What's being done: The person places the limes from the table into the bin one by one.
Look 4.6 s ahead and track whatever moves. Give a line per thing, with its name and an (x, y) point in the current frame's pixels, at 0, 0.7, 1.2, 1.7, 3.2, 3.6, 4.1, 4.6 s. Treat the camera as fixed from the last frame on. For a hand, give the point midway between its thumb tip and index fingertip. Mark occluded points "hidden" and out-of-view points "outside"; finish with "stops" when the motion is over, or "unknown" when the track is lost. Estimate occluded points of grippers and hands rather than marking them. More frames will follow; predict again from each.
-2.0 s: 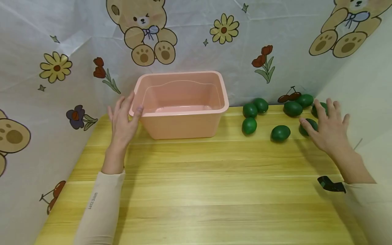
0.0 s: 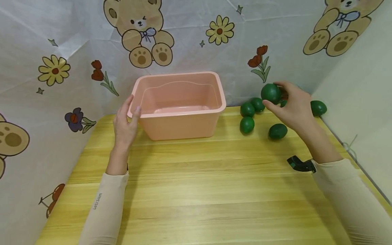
green lime: (271, 93) (238, 88) (219, 94) (212, 99) hidden hidden hidden hidden
right hand: (273, 92) (238, 88) (218, 93) (212, 99) (214, 99) (229, 98) (253, 105) (271, 111)

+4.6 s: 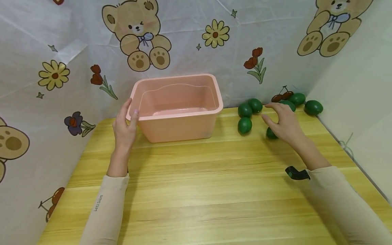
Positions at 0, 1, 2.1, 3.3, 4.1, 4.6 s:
green lime: (274, 132) (275, 130) (253, 101) (211, 99) (179, 106) (163, 110)
right hand: (267, 111) (273, 130) (253, 98) (207, 98) (204, 108) (214, 99)

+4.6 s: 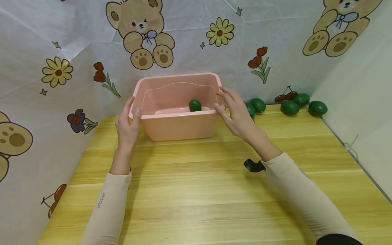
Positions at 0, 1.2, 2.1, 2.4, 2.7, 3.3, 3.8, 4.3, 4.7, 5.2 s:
green lime: (249, 124) (249, 124) (247, 124) (246, 116) (245, 109) (236, 92) (219, 94) (213, 103) (205, 109) (205, 109)
right hand: (217, 99) (252, 118) (249, 124) (248, 116) (247, 108) (237, 91) (219, 94) (213, 102) (215, 102) (229, 97)

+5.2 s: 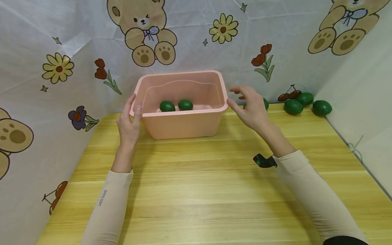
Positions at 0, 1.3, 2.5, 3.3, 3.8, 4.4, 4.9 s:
green lime: (249, 109) (249, 109) (250, 110) (245, 96) (240, 91) (228, 93) (217, 97)
right hand: (232, 95) (258, 104) (252, 110) (248, 95) (242, 89) (229, 91) (218, 95)

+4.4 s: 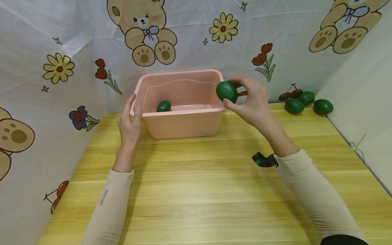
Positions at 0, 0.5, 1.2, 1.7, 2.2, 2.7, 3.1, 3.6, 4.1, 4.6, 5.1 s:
green lime: (227, 92) (215, 96) (200, 106) stops
green lime: (257, 103) (257, 103) (257, 103) (257, 103) (257, 103) (257, 103) (257, 103) (257, 103) (256, 104) (254, 96) (246, 85)
right hand: (229, 91) (218, 95) (221, 95) (240, 88) (259, 90) (266, 96) (267, 100) (265, 100) (262, 103) (259, 95) (253, 86)

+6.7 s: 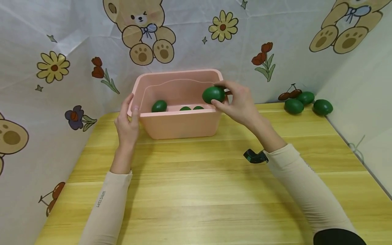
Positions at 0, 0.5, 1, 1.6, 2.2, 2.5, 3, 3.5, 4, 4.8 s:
green lime: (294, 106) (294, 106) (294, 106) (294, 106) (294, 106) (294, 106) (294, 106) (292, 106) (292, 108) (286, 101)
right hand: (216, 94) (222, 91) (241, 91) (264, 96) (283, 103) (292, 104) (303, 105) (301, 105) (298, 105) (291, 98)

